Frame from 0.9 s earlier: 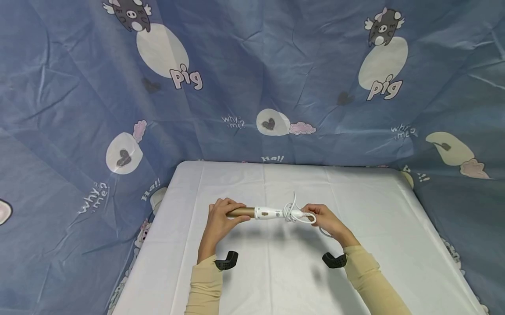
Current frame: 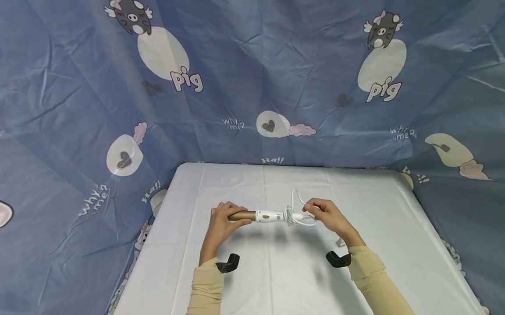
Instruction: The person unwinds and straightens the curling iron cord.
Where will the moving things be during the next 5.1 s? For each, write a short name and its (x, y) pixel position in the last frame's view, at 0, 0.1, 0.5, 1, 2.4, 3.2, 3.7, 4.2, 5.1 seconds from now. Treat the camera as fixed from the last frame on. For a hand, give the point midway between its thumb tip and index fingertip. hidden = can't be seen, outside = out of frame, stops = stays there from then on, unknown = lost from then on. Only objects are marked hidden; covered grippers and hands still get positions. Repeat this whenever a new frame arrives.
right hand: (300, 209) (300, 209) (302, 212) (301, 221) (288, 241) (289, 229) (293, 221) (297, 213) (302, 203)

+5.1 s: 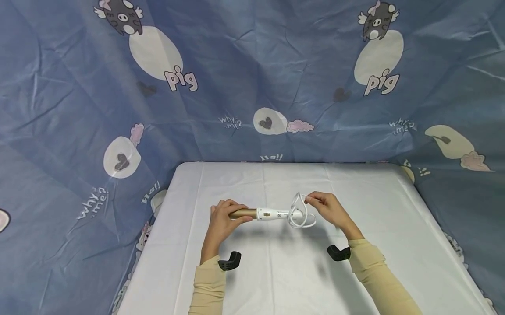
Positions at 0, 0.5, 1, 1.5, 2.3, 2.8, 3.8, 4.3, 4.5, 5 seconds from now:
right hand: (300, 200) (302, 201) (299, 206) (296, 221) (287, 235) (288, 232) (294, 214) (298, 202) (299, 198) (301, 187)

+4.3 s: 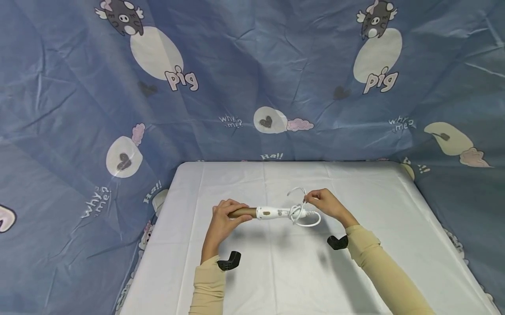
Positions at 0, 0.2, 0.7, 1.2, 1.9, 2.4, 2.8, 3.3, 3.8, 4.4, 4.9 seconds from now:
right hand: (299, 200) (300, 196) (302, 185) (305, 181) (302, 195) (284, 235) (268, 251) (270, 249) (308, 210) (300, 206) (300, 196)

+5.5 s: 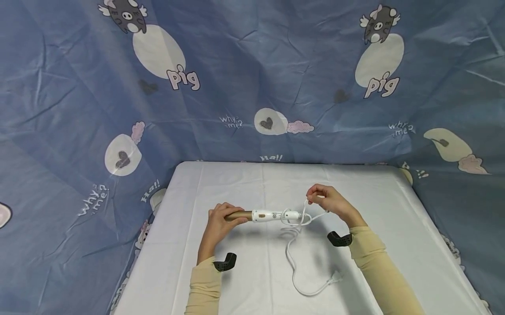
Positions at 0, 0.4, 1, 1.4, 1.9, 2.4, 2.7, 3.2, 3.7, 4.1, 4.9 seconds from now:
white and gold curling iron with cord: (260, 216) (259, 214) (256, 206) (256, 208) (254, 207) (257, 212) (259, 215) (260, 217) (260, 219) (259, 216) (258, 213)
right hand: (302, 197) (303, 196) (296, 206) (297, 215) (293, 220) (298, 205) (300, 192) (299, 183) (299, 183) (296, 188) (297, 205)

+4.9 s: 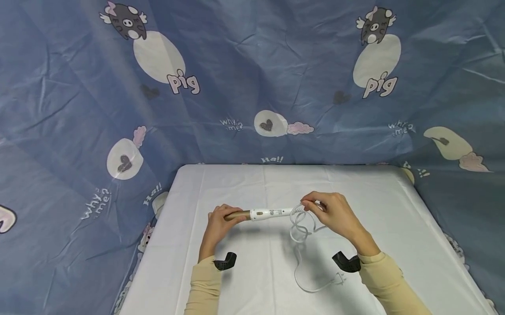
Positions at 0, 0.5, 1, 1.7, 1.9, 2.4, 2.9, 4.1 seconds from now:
white and gold curling iron with cord: (258, 214) (256, 212) (256, 206) (255, 192) (254, 189) (241, 183) (234, 180) (272, 199)
left hand: (239, 214) (237, 213) (237, 208) (235, 195) (233, 192) (222, 187) (217, 185) (251, 197)
right hand: (297, 205) (303, 209) (301, 226) (282, 243) (285, 236) (302, 220) (326, 225) (327, 241)

